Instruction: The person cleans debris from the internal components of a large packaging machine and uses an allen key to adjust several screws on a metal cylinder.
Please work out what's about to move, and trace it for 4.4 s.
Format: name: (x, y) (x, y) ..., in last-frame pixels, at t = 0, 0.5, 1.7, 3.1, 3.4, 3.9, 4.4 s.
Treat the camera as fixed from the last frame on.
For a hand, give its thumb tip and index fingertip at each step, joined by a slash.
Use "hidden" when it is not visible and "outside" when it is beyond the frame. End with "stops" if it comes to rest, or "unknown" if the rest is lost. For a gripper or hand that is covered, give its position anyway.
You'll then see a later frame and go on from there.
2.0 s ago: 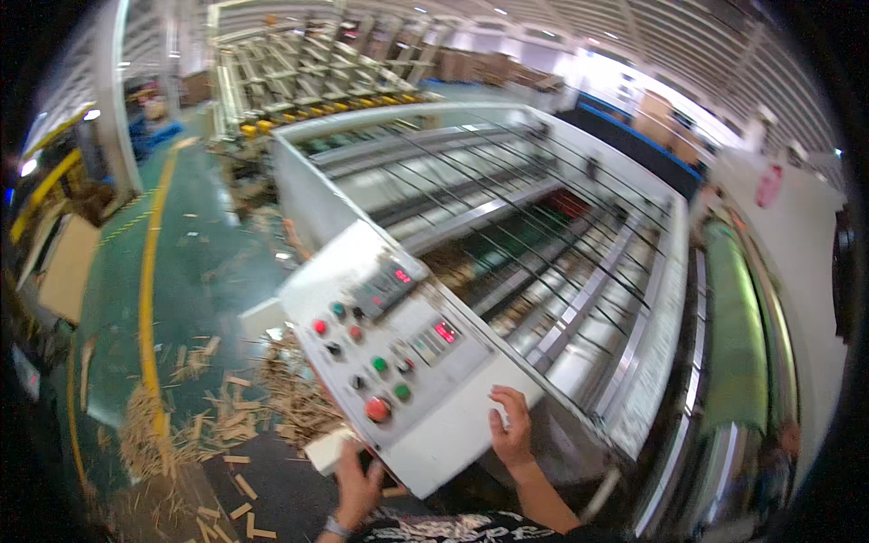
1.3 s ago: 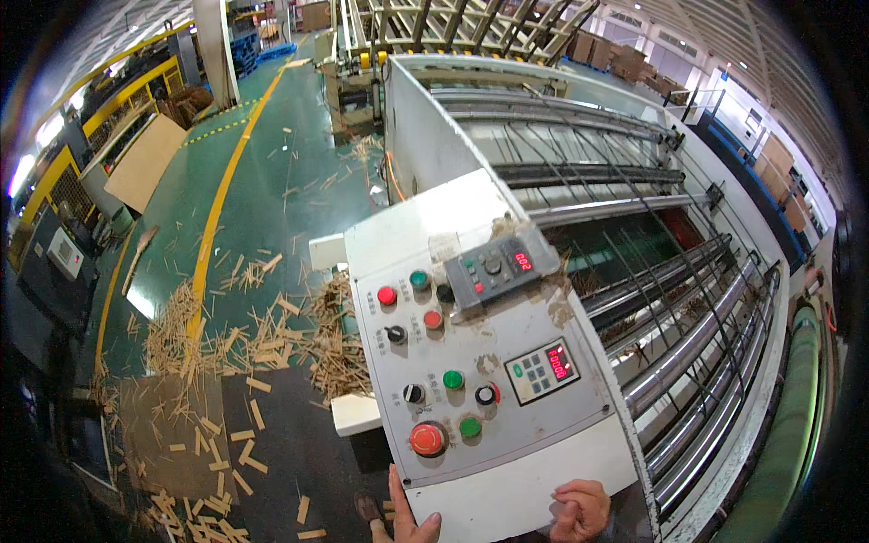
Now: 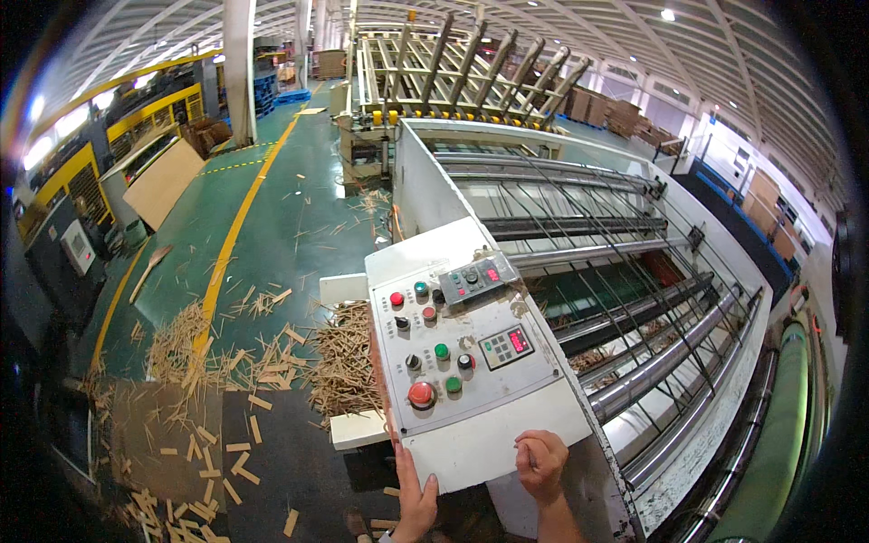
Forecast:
left hand: (435, 477)/(405, 449) (429, 478)/(418, 457) (447, 467)/(439, 449) (416, 467)/(409, 449) outside (416, 534)/(418, 531) outside
right hand: (523, 444)/(523, 447) (553, 438)/(552, 439) (574, 433)/(568, 427) (476, 482)/(483, 474) outside outside outside

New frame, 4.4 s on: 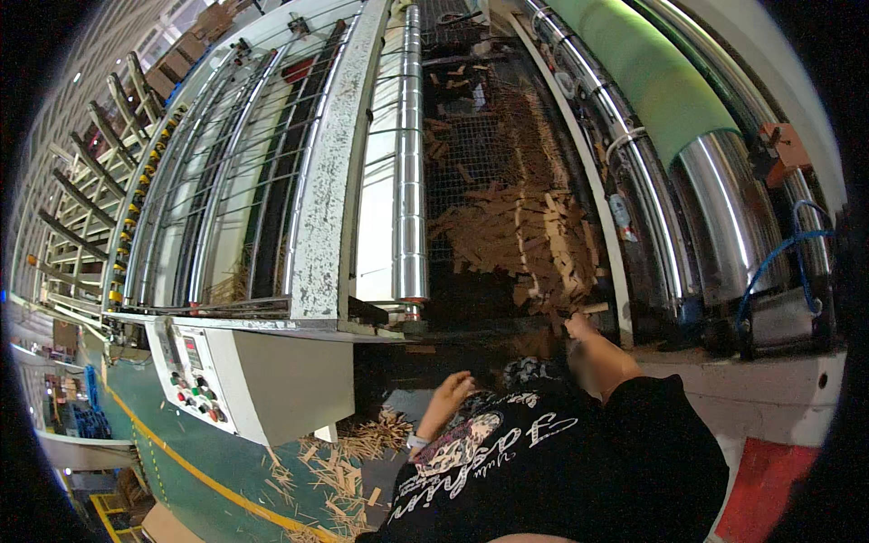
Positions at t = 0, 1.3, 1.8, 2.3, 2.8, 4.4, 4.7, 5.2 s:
left hand: (467, 381)/(469, 374) (521, 244)/(516, 241) (468, 165)/(462, 172) (475, 178)/(473, 184) (464, 171)/(463, 176) (463, 251)/(466, 250) (467, 214)/(478, 210) (475, 203)/(474, 205)
right hand: (566, 321)/(570, 327) (598, 72)/(598, 72) (655, 48)/(673, 43) (653, 46)/(669, 38) unknown

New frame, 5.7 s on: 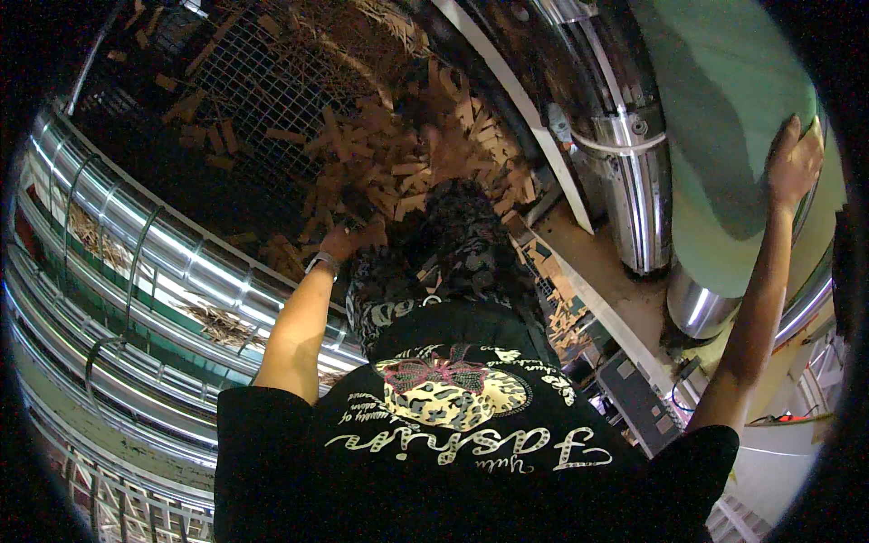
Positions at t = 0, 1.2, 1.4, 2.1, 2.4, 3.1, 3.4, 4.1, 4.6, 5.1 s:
left hand: (356, 237)/(345, 234) (345, 213)/(337, 213) (309, 209)/(302, 208) (256, 144)/(250, 143) (260, 169)/(257, 174) (290, 166)/(290, 155) (282, 207)/(286, 199) (223, 65)/(225, 65) (191, 75)/(193, 77) (209, 110)/(209, 110)

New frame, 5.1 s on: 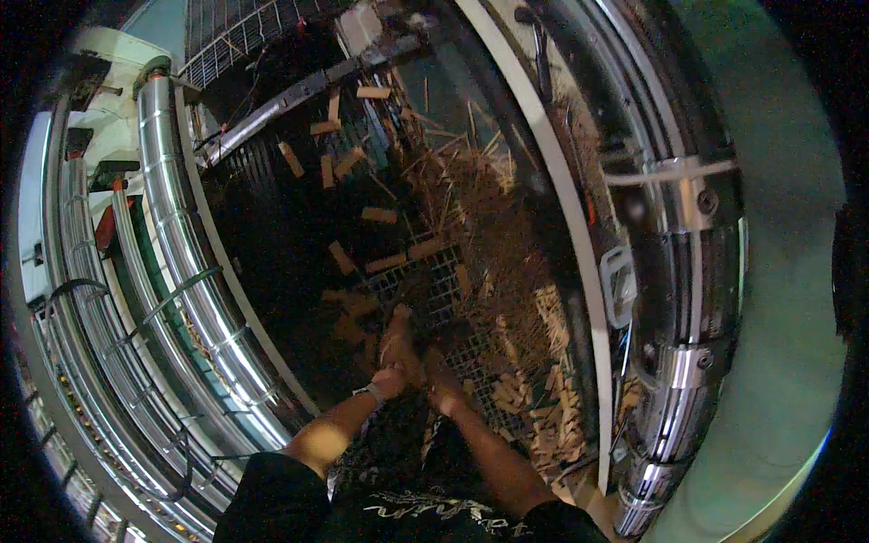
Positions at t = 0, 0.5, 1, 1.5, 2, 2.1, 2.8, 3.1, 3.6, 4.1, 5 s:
left hand: (397, 375)/(395, 370) (369, 418)/(383, 402) (356, 424)/(360, 413) (369, 350)/(366, 346) (579, 261)/(589, 246) (586, 258)/(597, 245) (596, 254)/(596, 239) (596, 244)/(594, 228) (599, 239)/(599, 220) (605, 241)/(598, 230) (601, 241)/(594, 231)
right hand: (433, 381)/(426, 375) (417, 436)/(416, 416) (420, 445)/(417, 432) (501, 376)/(500, 367) (595, 311)/(610, 306) (597, 312)/(608, 308) (630, 269)/(636, 267) (616, 276)/(623, 268) (616, 281)/(618, 279) (614, 284)/(617, 279) (610, 246)/(611, 247)

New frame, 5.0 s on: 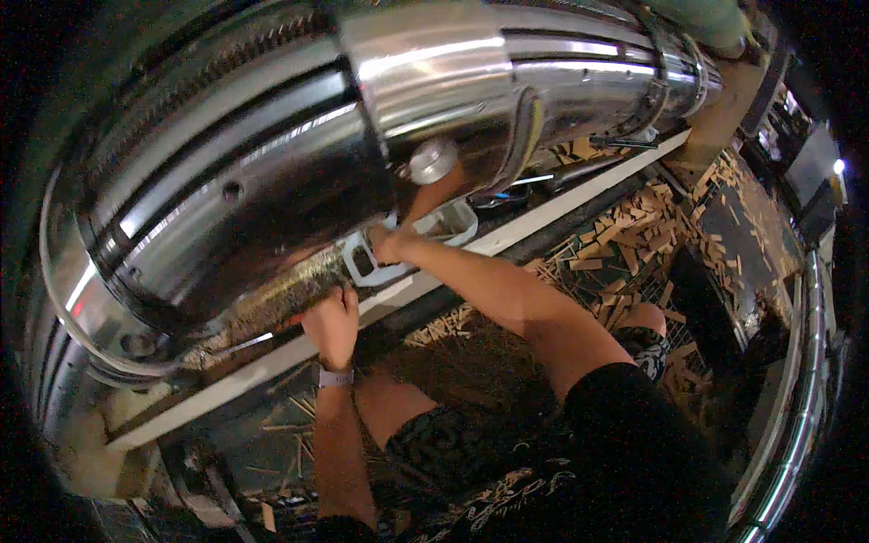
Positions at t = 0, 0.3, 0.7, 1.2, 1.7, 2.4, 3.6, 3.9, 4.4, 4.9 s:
silver allen key: hidden hidden (593, 229) (694, 97) (682, 48) (670, 110) (685, 71) (696, 123) (694, 104) (695, 99)
left hand: (348, 287)/(341, 298) (345, 288)/(334, 292) (340, 292)/(329, 294) (320, 294)/(309, 307) (293, 314)/(272, 313) (317, 293)/(307, 302) (310, 292)/(302, 302) (341, 302)/(322, 306) (331, 303)/(318, 318) (324, 306)/(306, 319)
right hand: (378, 254)/(382, 251) (382, 244)/(383, 229) (585, 243)/(588, 235) (694, 104)/(690, 102) (685, 60)/(684, 60) (667, 121)/(667, 122) (690, 85)/(686, 72) (703, 112)/(695, 111) (698, 96)/(691, 96) (697, 96)/(688, 96)

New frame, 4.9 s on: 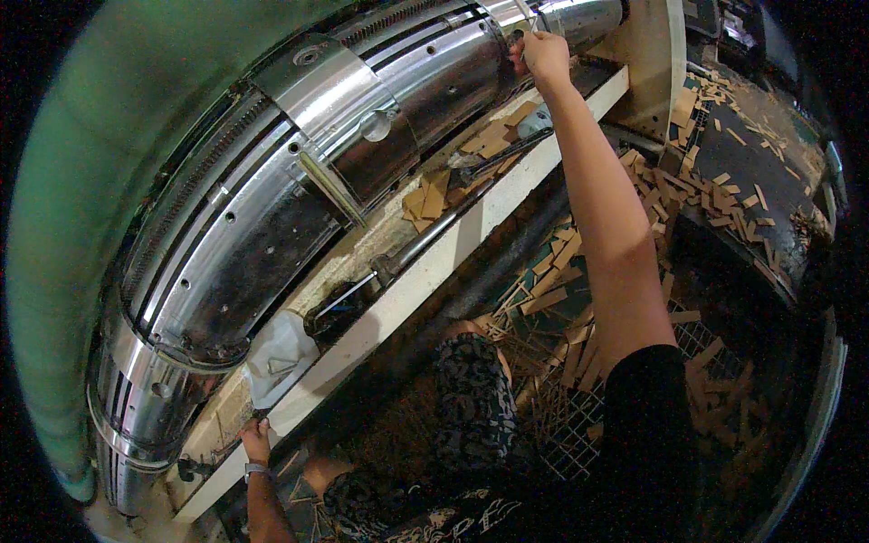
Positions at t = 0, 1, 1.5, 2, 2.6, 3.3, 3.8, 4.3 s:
silver allen key: (524, 43) hidden hidden (196, 378) (191, 372) (179, 380) stops
left hand: (265, 419)/(261, 428) (270, 424)/(262, 428) (273, 421)/(265, 423) (280, 407)/(269, 409) (284, 409)/(274, 411) stops
right hand: (524, 38)/(512, 48) (574, 26)/(573, 14) (515, 125)/(505, 113) (208, 402)/(211, 403) (189, 376)/(197, 378) (175, 380)/(178, 384) stops

